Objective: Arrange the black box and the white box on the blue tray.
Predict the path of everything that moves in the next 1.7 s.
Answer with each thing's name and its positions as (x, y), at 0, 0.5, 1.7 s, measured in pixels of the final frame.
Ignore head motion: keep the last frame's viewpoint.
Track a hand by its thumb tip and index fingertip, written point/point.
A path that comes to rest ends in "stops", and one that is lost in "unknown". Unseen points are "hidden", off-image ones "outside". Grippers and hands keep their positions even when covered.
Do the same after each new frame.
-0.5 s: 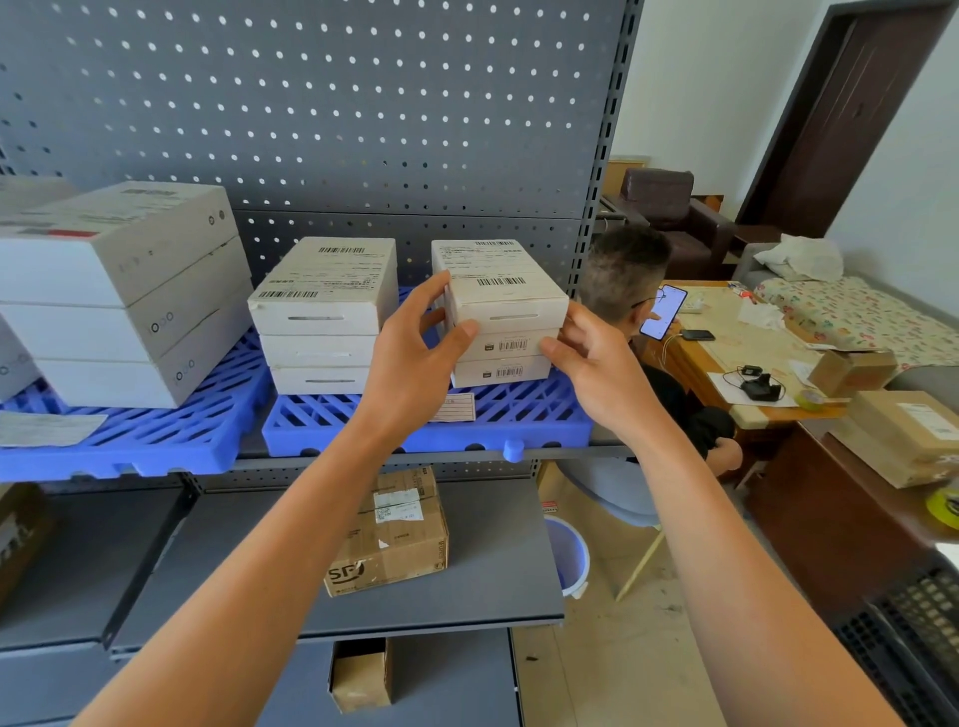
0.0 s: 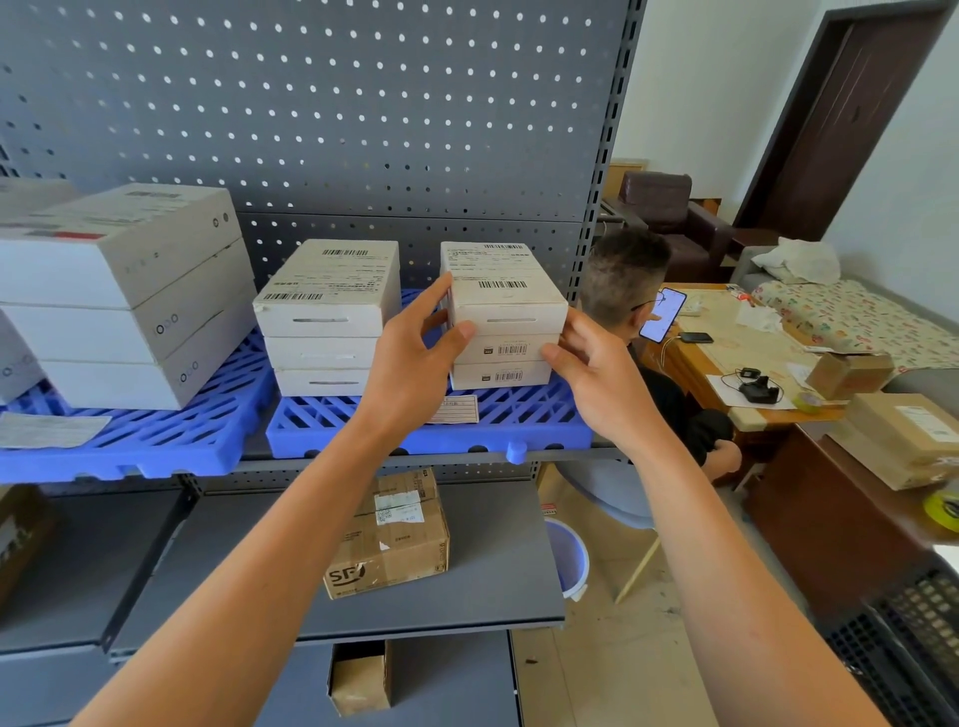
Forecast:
right hand: (548, 349)/(540, 305) (542, 327)/(532, 302) (532, 344)/(540, 297)

